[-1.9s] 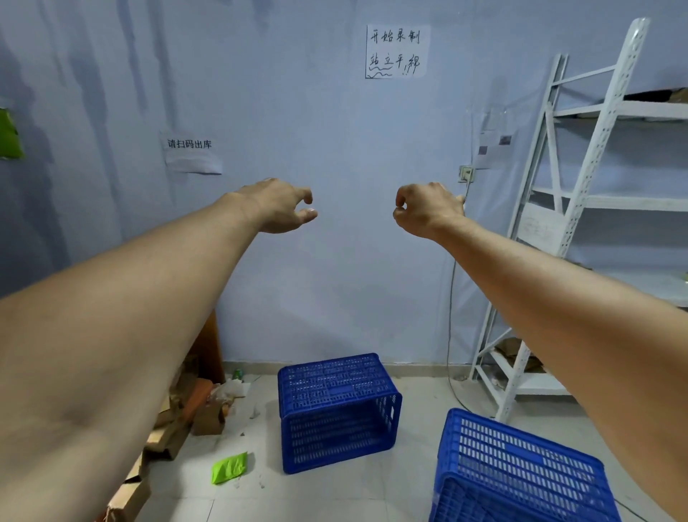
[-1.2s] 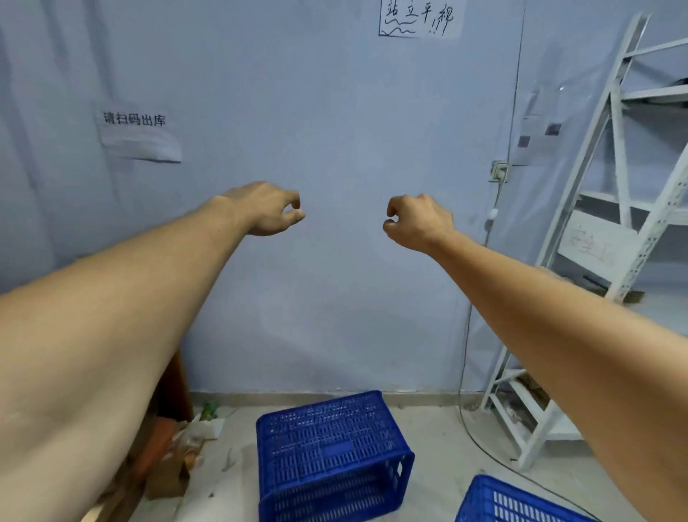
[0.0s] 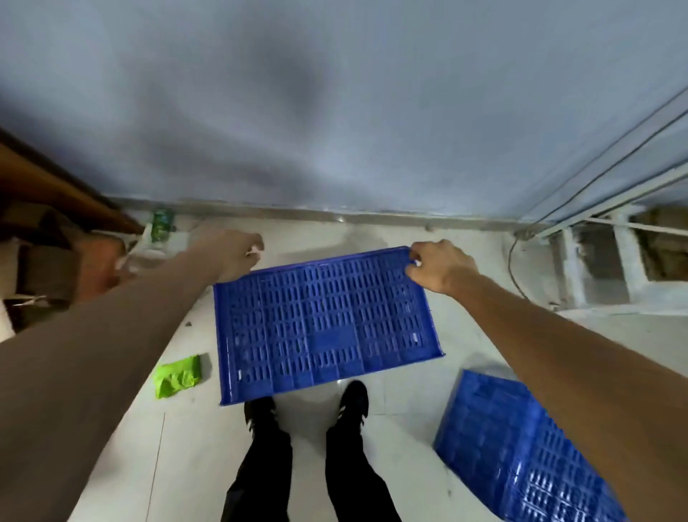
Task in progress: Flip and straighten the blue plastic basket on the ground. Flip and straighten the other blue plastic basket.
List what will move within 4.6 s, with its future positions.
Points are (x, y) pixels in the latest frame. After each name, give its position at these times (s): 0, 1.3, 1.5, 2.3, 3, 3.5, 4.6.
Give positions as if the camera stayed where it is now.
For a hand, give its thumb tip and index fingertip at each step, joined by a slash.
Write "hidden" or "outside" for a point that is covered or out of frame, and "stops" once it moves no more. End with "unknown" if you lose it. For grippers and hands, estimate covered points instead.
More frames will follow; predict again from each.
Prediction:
blue plastic basket: (326, 325) (324, 298) (327, 293) (326, 243) (314, 238) stops
blue plastic basket: (521, 452) (521, 452) (521, 452) (521, 452) (521, 452) (521, 452) (630, 498)
left hand: (262, 251)/(261, 248) (208, 301)/(213, 284) (234, 287)/(215, 269) (241, 291)/(237, 284) (330, 273)/(328, 277) (509, 349)/(501, 347) (582, 437)/(565, 425)
right hand: (411, 266)/(412, 262) (430, 297)/(435, 303) (411, 299)/(423, 288) (404, 294)/(407, 286) (424, 302)/(420, 285) (573, 466)/(566, 450) outside

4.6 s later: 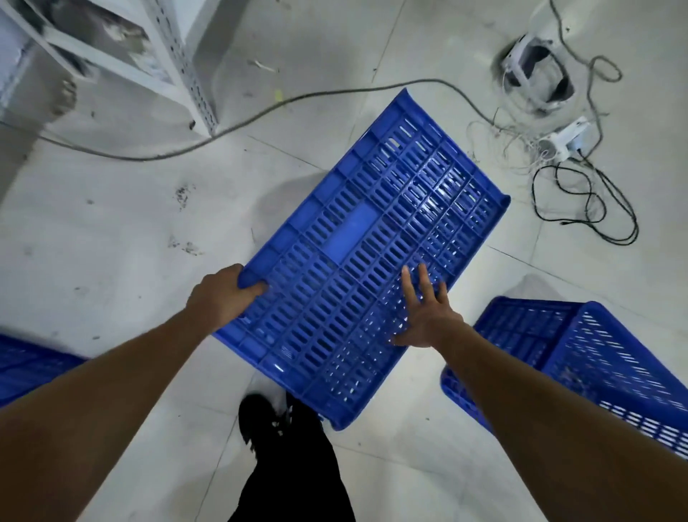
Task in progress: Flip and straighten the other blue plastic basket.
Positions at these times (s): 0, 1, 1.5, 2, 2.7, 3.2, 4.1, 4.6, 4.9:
blue plastic basket: (360, 258) (364, 283) (372, 282) (395, 284) (366, 292) (188, 352) outside outside outside
left hand: (268, 283)/(252, 291) (209, 322)/(211, 328) (233, 299)/(230, 312) (243, 312)/(240, 323) (239, 380)/(245, 393) outside unknown
right hand: (389, 341)/(405, 269) (344, 127)/(351, 132) unknown

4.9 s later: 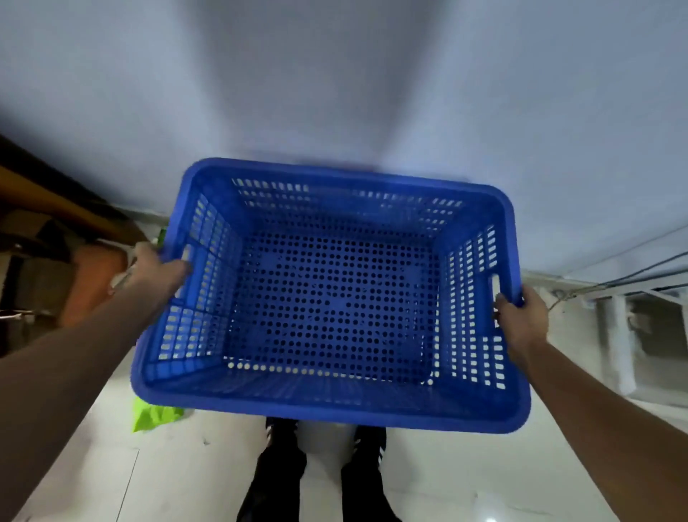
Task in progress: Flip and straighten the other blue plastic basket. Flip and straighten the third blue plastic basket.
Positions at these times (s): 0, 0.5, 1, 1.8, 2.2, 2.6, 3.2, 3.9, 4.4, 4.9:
blue plastic basket: (339, 296) (326, 268) (334, 267) (345, 277) stops
right hand: (501, 301)/(500, 300) (491, 276)/(493, 277) (502, 281)/(514, 255) (636, 307)/(608, 306) outside unknown

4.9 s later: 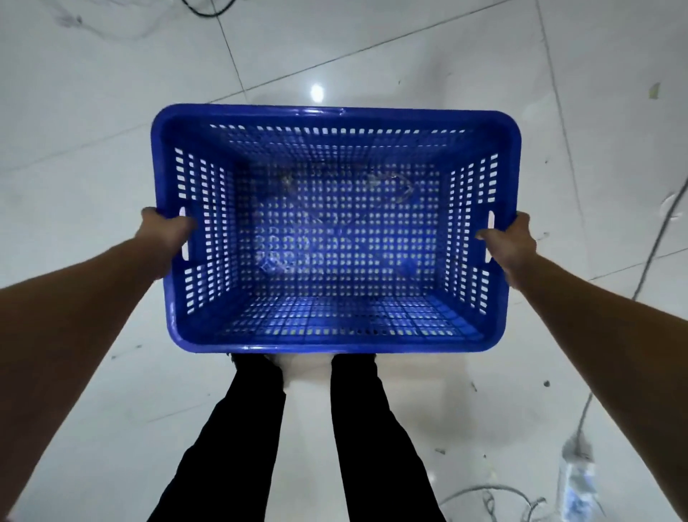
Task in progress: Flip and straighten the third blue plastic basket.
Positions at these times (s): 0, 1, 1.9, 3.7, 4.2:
blue plastic basket: (337, 229) outside hidden hidden hidden
left hand: (194, 223)/(167, 217) outside unknown
right hand: (480, 234)/(505, 221) outside unknown

